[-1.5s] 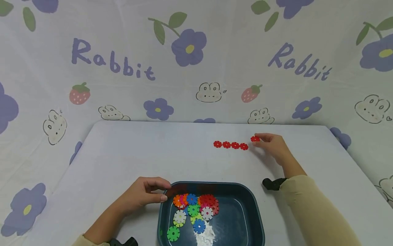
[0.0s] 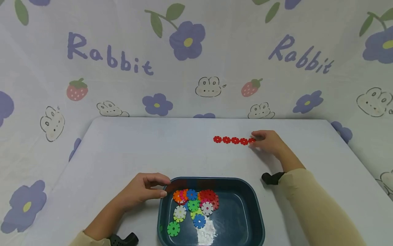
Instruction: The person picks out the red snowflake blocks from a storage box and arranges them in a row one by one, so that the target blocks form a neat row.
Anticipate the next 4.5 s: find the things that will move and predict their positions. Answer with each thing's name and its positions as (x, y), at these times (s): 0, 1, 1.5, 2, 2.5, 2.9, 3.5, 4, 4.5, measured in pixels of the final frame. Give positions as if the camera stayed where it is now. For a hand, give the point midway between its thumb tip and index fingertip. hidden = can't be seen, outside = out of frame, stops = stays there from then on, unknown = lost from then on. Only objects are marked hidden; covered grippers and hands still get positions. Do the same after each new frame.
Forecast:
red snowflake block: hidden hidden hidden hidden (200, 178) (243, 127) (262, 140) stops
right hand: (249, 137) (213, 169) (212, 198) (198, 198) (201, 173) (240, 128) (258, 138) stops

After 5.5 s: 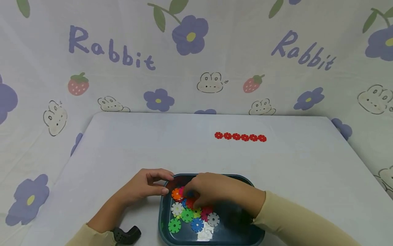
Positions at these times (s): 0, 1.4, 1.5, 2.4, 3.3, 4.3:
red snowflake block: (190, 203) (211, 119) (215, 124) (209, 135) hidden (210, 135)
right hand: (192, 197) (210, 121) (214, 125) (212, 135) (204, 138) (207, 201)

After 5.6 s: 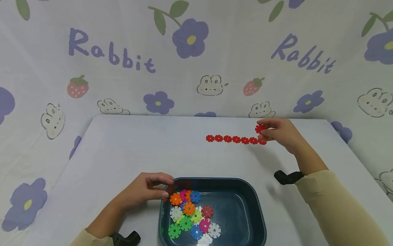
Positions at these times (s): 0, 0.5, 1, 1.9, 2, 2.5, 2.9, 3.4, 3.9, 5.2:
red snowflake block: (260, 129) (273, 140) stops
red snowflake block: (208, 212) (208, 212) (208, 212) (208, 212) (208, 212) (208, 212) (205, 212) (205, 207) (240, 139) (279, 143)
right hand: (256, 127) (268, 138) (267, 140) (240, 132) (229, 139) (202, 196) (208, 208) (205, 202) (237, 138) (268, 132)

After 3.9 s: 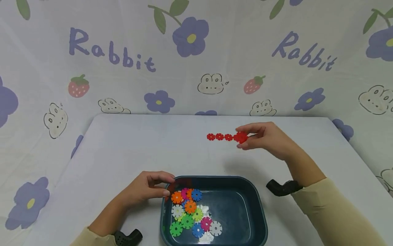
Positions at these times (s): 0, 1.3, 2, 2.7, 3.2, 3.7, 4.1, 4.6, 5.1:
red snowflake block: (241, 137) (280, 141) (280, 140) (280, 140) (280, 140) (280, 140) (280, 140) (280, 140) hidden
red snowflake block: hidden hidden hidden (201, 199) (200, 200) (198, 202) (197, 203) (202, 155) hidden
right hand: (238, 137) (269, 130) (188, 198) (200, 197) (201, 196) (206, 201) (200, 197) (207, 150) unknown

